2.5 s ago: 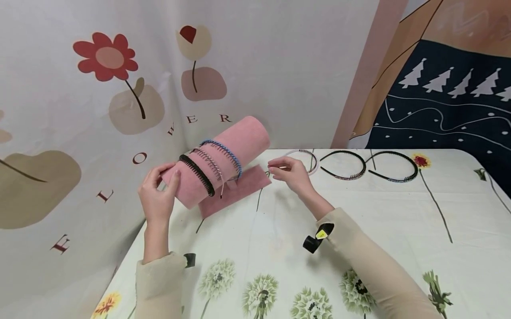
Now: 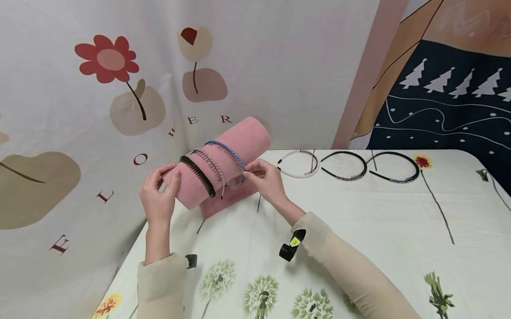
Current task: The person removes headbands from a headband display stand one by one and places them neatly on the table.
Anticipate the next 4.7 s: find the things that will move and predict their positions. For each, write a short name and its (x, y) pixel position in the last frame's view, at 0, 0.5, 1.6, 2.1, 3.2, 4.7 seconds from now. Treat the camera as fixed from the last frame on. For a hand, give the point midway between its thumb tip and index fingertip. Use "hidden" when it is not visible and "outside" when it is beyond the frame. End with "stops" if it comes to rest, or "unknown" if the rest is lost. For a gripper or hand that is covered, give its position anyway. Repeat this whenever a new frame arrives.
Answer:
blue toothed headband: (229, 152) (233, 152) (247, 145) (258, 142) (275, 136) (300, 127)
right hand: (238, 172) (242, 174) (255, 170) (263, 169) (277, 163) (299, 156)

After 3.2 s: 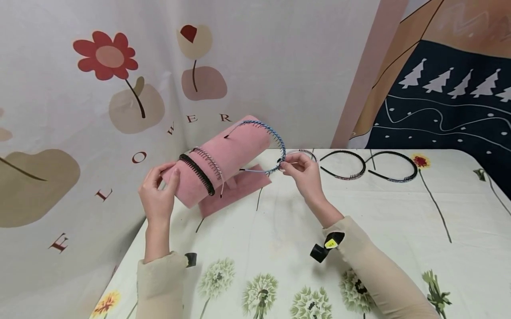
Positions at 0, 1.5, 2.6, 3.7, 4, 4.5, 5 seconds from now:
blue toothed headband: (275, 135) (300, 126) (319, 124) (342, 125) (351, 125) (361, 124) (371, 122)
right hand: (277, 162) (298, 155) (316, 153) (337, 153) (345, 153) (355, 153) (364, 152)

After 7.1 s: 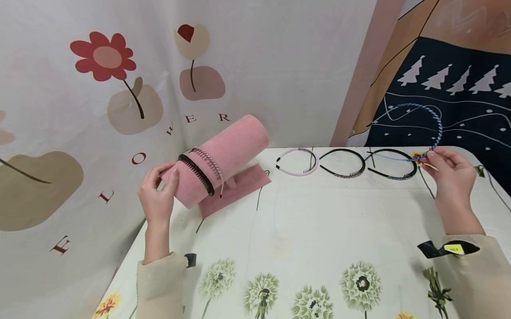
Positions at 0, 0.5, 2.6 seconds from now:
blue toothed headband: (437, 117) (451, 119) (476, 150)
right hand: (425, 150) (436, 151) (474, 173)

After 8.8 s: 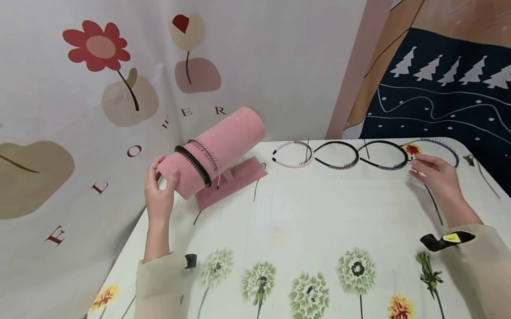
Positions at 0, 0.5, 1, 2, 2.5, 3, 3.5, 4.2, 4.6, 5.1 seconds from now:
right hand: (406, 158) (391, 159) (373, 158) (350, 158) (339, 156) (326, 158) (311, 163) (289, 166) (275, 166) (253, 163)

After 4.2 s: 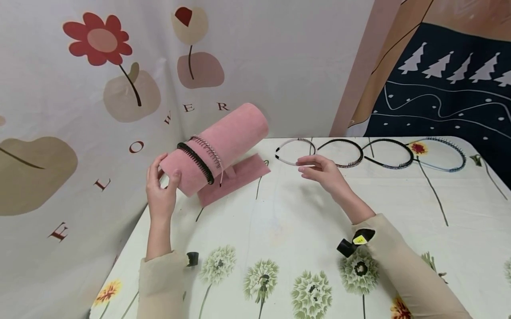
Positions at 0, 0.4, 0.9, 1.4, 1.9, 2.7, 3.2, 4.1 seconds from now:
pink toothed headband: (211, 149) (211, 149) (211, 149) (211, 149) (211, 149) (209, 150) (213, 150) (232, 140)
right hand: (292, 165) (279, 165) (256, 161) (229, 157) (209, 153) (209, 157) (220, 164) (241, 169)

